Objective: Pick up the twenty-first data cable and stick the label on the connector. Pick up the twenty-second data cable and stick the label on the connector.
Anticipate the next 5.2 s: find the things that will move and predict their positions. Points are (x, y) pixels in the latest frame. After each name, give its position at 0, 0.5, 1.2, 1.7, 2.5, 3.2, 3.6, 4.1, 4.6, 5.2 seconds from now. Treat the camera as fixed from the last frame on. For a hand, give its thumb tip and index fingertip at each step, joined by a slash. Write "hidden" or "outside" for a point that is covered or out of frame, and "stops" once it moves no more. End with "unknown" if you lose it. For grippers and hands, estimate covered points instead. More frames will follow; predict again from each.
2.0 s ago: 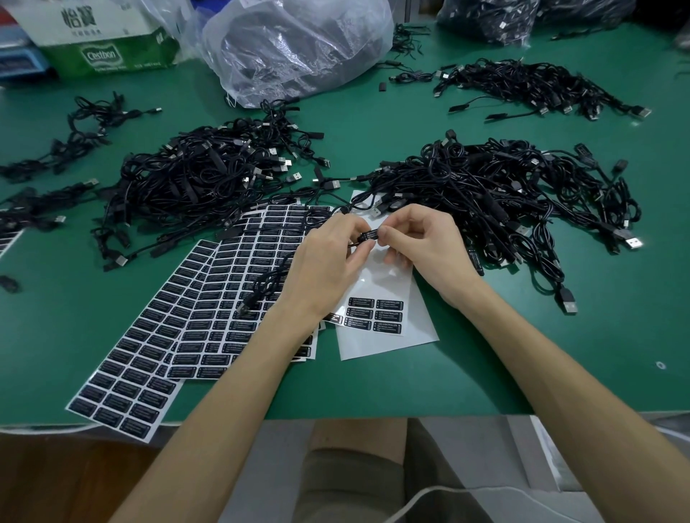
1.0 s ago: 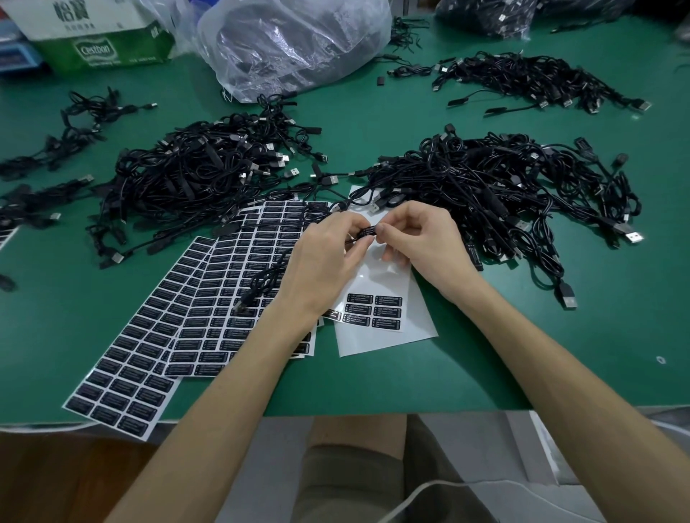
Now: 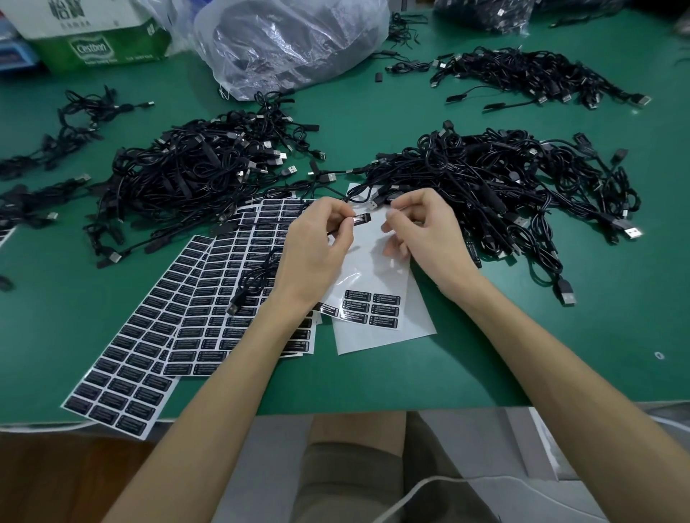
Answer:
black bundled USB cable: (262, 275) (264, 273) (282, 268) (343, 226) (365, 206) (382, 200) (393, 184) hidden hidden hidden
small black label: (361, 219) (364, 225) (392, 205) (412, 193) (454, 197) hidden hidden hidden hidden hidden
left hand: (348, 220)/(353, 216) (356, 227)/(360, 223) (360, 227)/(367, 211) (333, 212)/(342, 202) (345, 214)/(352, 198) (359, 218)/(354, 213) (360, 239)/(367, 237) (367, 241)/(369, 240) (365, 215)/(374, 211) (296, 184)/(295, 174)
right hand: (390, 213)/(395, 208) (373, 220)/(374, 224) (406, 198)/(402, 207) (427, 187)/(419, 199) (392, 200)/(383, 194) (411, 192)/(402, 192) (412, 193)/(430, 160) (413, 196)/(398, 183) (393, 222)/(379, 211) (390, 224)/(375, 220)

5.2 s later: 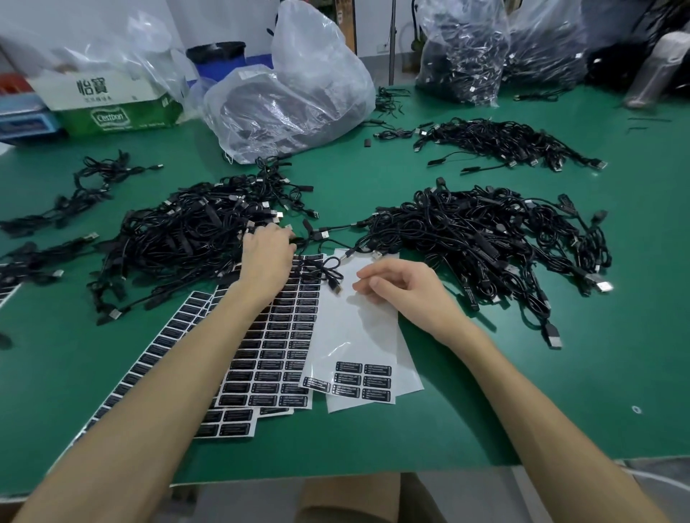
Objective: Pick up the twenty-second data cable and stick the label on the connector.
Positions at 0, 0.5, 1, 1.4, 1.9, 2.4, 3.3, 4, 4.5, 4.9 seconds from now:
black bundled USB cable: hidden (280, 205) (317, 233) (331, 245) (309, 263) (343, 272) (264, 310) (261, 323) (263, 324) (266, 326)
glossy backing sheet with a few labels: (354, 329) (354, 329) (354, 329) (354, 329) (354, 329) (354, 329) (374, 323) (367, 305) stops
left hand: (291, 241)/(290, 231) (279, 203)/(270, 196) (320, 217)/(318, 226) (347, 242)/(314, 230) (322, 253)/(287, 237) (354, 291)/(355, 257) (366, 359)/(360, 311) (368, 346)/(361, 314) (364, 324)/(358, 313) (363, 320)/(356, 321)
right hand: (377, 280)/(364, 277) (378, 279)/(365, 277) (375, 271)/(365, 275) (379, 259)/(367, 276) (372, 276)/(367, 277) (377, 272)/(369, 274) (378, 279)/(374, 269) (381, 282)/(375, 270) stops

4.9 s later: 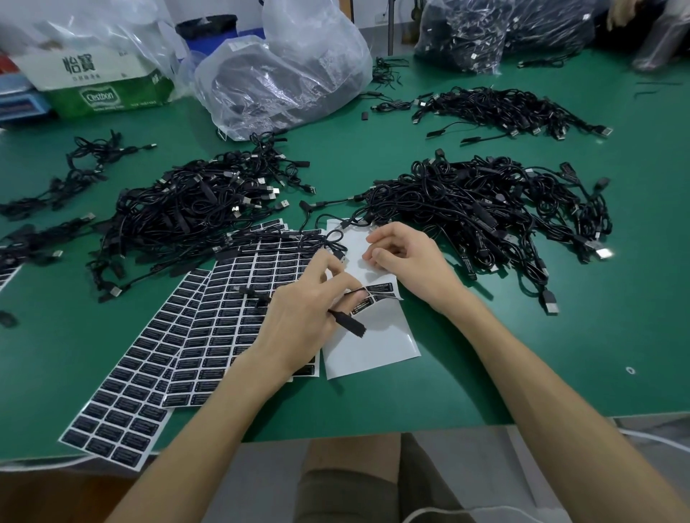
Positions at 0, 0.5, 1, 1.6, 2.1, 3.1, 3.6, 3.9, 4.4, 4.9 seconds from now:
black bundled USB cable: (264, 298) (263, 299) (260, 302) (247, 303) (252, 304) (264, 303) (263, 302) (263, 303) (261, 307) (262, 310)
glossy backing sheet with a few labels: (363, 269) (363, 268) (364, 265) (369, 295) stops
small black label: hidden hidden (357, 287) (344, 288) (357, 274) (367, 252) (373, 242) (373, 241) (371, 242) (367, 247)
left hand: (360, 291)/(354, 292) (362, 290)/(354, 295) (356, 282)/(354, 286) (352, 277)/(349, 278) (361, 269)/(362, 262) (375, 281)/(361, 246) (374, 280)/(372, 280) (354, 266)/(366, 260) (356, 258)/(356, 257) (349, 258)/(353, 256)
right hand: (381, 253)/(374, 245) (381, 253)/(373, 245) (381, 253)/(374, 247) (371, 250)/(364, 249) (368, 255)/(368, 254) (380, 248)/(376, 241) (386, 240)/(382, 231) (382, 242)/(381, 230) (382, 240)/(381, 229) (379, 244)/(378, 234)

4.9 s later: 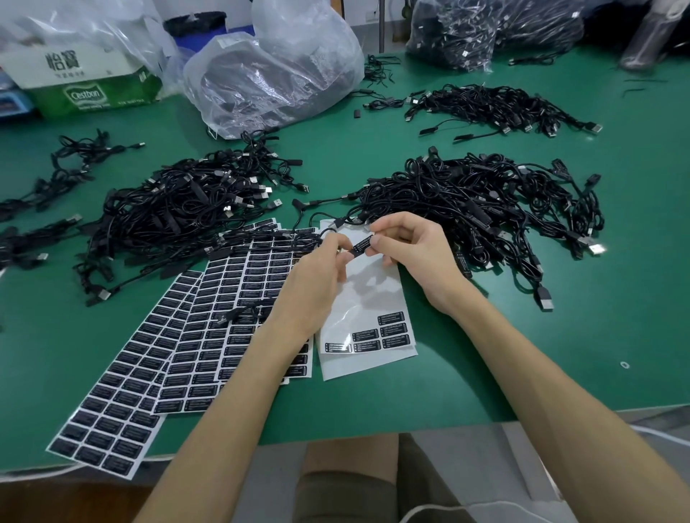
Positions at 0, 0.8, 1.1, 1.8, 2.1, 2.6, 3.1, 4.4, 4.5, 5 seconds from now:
black bundled USB cable: (257, 312) (261, 309) (264, 307) (262, 299) stops
left hand: (344, 257)/(348, 255) (351, 254)/(354, 251) (361, 268)/(358, 242) (353, 261)/(342, 255) (355, 261)/(343, 254) (357, 261)/(344, 248) (357, 263)/(348, 250) (354, 260)/(345, 251) (355, 259)/(345, 250) (356, 263)/(344, 256)

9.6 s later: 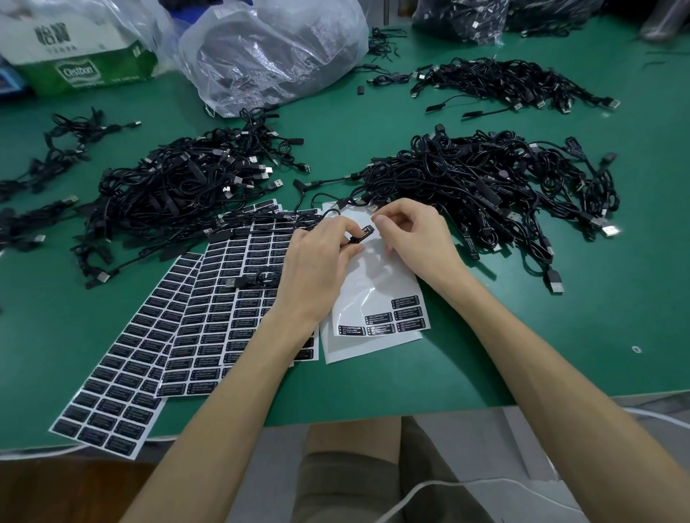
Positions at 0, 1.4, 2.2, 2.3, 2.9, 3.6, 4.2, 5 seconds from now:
black bundled USB cable: (264, 280) (341, 233) (353, 222) (353, 223) (403, 192) hidden hidden hidden
small black label: (364, 232) (390, 205) (422, 186) (424, 189) hidden hidden hidden hidden
left hand: (359, 244)/(355, 234) (356, 236)/(349, 221) (345, 231)/(347, 207) (346, 232)/(345, 210) (340, 233)/(342, 222) (342, 237)/(348, 231) (357, 245)/(355, 238) (353, 208)/(356, 244)
right hand: (380, 217)/(375, 220) (399, 202)/(393, 204) (369, 221)/(362, 218) (371, 221)/(365, 219) (406, 198)/(443, 168) (406, 211)/(389, 191) (395, 213)/(411, 179) (392, 227)/(372, 220)

